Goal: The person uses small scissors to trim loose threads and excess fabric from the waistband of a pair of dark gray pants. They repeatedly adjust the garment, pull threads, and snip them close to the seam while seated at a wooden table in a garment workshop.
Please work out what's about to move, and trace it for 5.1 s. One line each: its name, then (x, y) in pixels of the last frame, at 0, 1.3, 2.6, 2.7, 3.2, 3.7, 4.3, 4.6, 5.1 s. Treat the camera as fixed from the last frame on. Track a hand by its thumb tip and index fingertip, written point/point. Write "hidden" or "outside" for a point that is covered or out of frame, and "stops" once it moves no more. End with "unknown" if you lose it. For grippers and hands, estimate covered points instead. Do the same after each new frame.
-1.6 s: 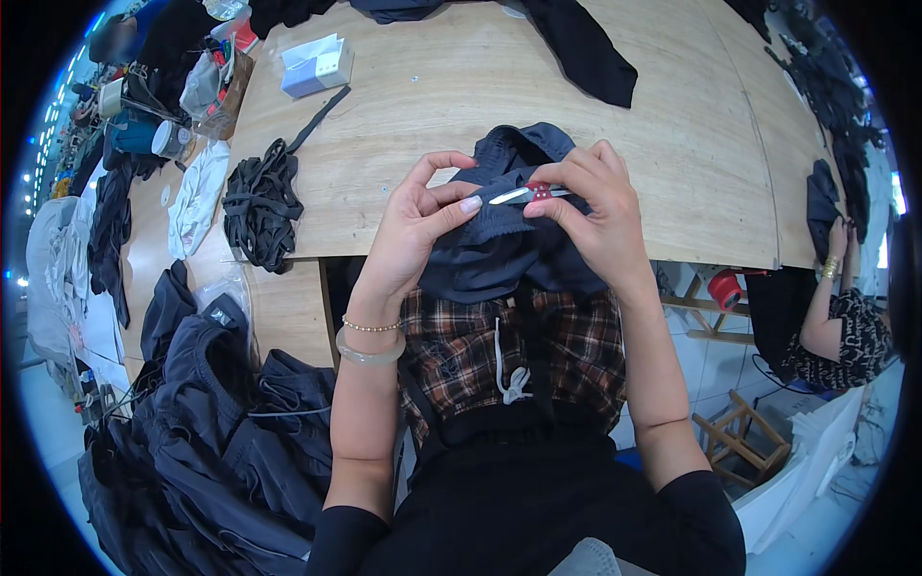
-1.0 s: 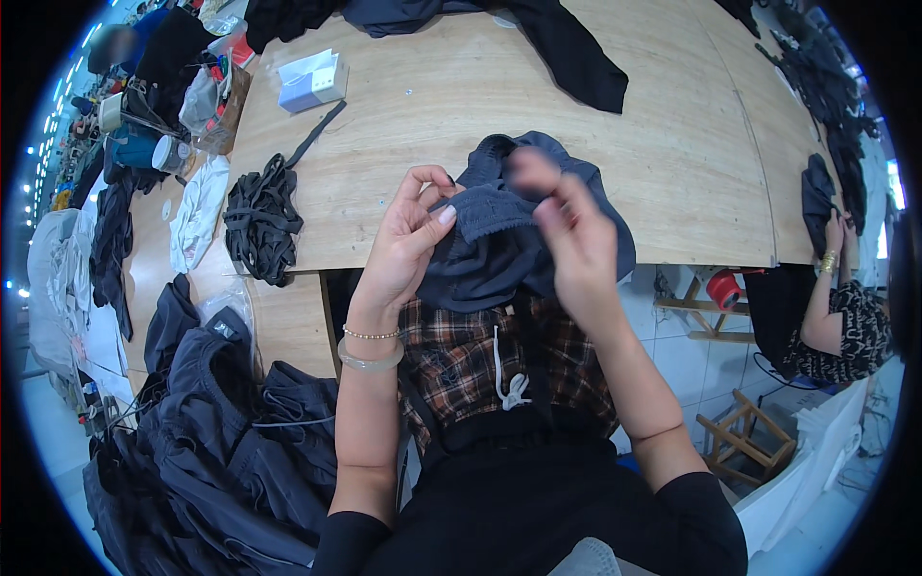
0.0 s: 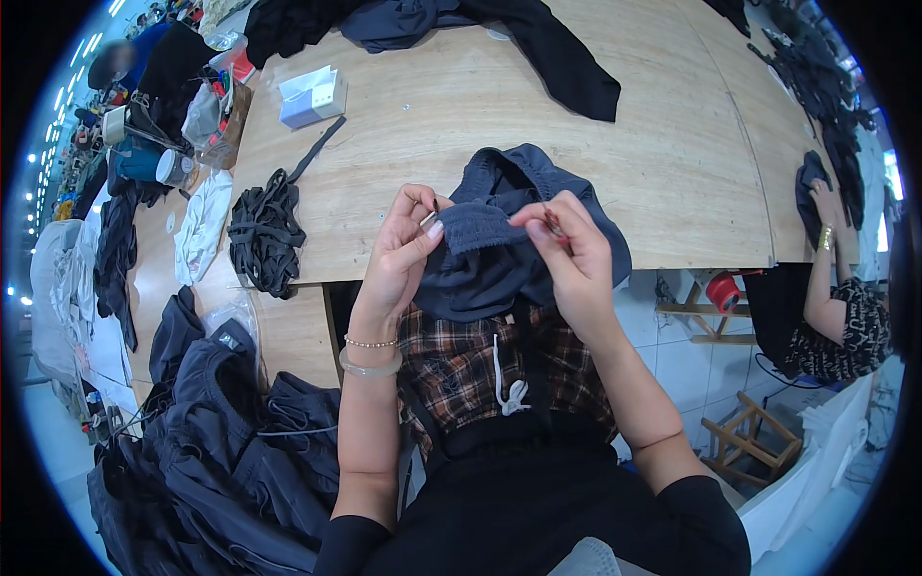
dark gray pants: (519, 242) (502, 242) stops
small red-handled thread snips: (556, 230) (604, 193) (571, 220) (573, 222) (561, 209) (550, 221) (531, 219) (527, 221) (574, 215)
left hand: (444, 229)/(433, 204) (376, 235)/(392, 229) (492, 246)/(486, 206) (493, 247)/(493, 211) (502, 234)/(499, 221) (486, 217)/(485, 214) (484, 214)/(484, 212) (482, 212)/(482, 212) (496, 271)/(483, 235)
right hand: (527, 227)/(520, 217) (580, 197)/(577, 193) (528, 218)/(531, 224) (530, 220)/(535, 225) (533, 210)/(551, 196) (543, 236)/(554, 213) (520, 234)/(533, 213) (514, 236)/(527, 213) (539, 226)/(551, 216)

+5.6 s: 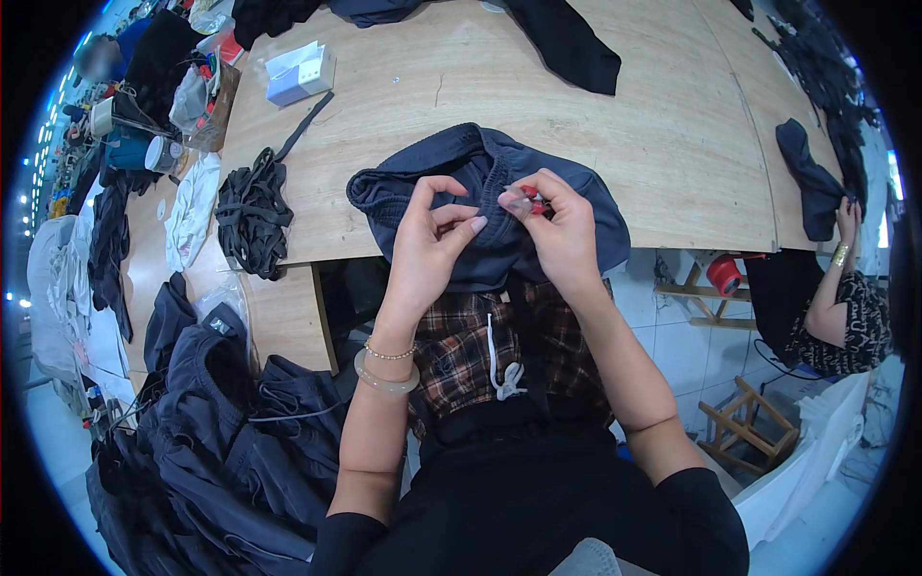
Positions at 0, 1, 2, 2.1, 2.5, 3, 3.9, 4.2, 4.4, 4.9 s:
small red-handled thread snips: (532, 200) (497, 180) (513, 155) (552, 138) (543, 192) (564, 185) (552, 159) (552, 197) (561, 199) (551, 197)
left hand: (481, 222)/(467, 189) (441, 185)/(440, 188) (393, 172)/(414, 187) (380, 169)/(407, 184) (494, 216)/(475, 171) (482, 208)/(466, 167) (477, 210)/(479, 203) (472, 206)/(465, 203) (505, 233)/(491, 229) (486, 228)/(481, 227)
right hand: (511, 211)/(511, 196) (493, 193)/(512, 176) (508, 167)/(522, 155) (536, 148)/(546, 142) (523, 199)/(519, 171) (555, 183)/(550, 172) (533, 169)/(545, 169) (529, 202)/(540, 203) (540, 202)/(550, 205) (542, 207)/(560, 201)

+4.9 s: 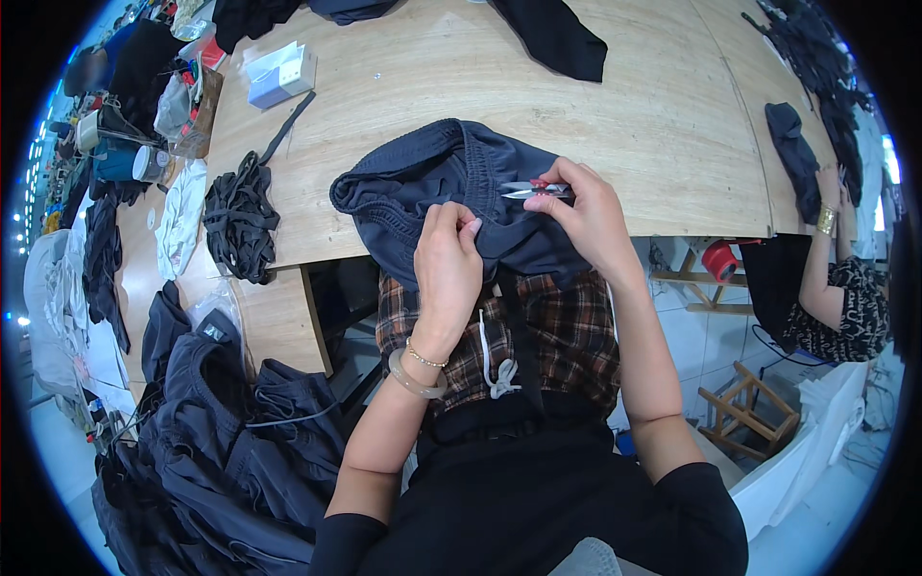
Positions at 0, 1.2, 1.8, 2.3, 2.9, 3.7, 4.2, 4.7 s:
small red-handled thread snips: (537, 189) (529, 214) (507, 221) (573, 209) (521, 227) (571, 196) (573, 184) (470, 152)
left hand: (472, 223)/(467, 222) (467, 207)/(460, 212) (468, 208)/(461, 212) (477, 240)/(481, 223) (479, 235)/(482, 223) (377, 170)/(383, 173) (391, 190)/(386, 191) (443, 231)/(484, 251)
right hand: (528, 199)/(547, 192) (514, 221)/(543, 217) (498, 229)/(521, 220) (552, 201)/(561, 208) (508, 236)/(531, 228) (557, 198)/(576, 201) (559, 186)/(573, 194) (476, 150)/(499, 149)

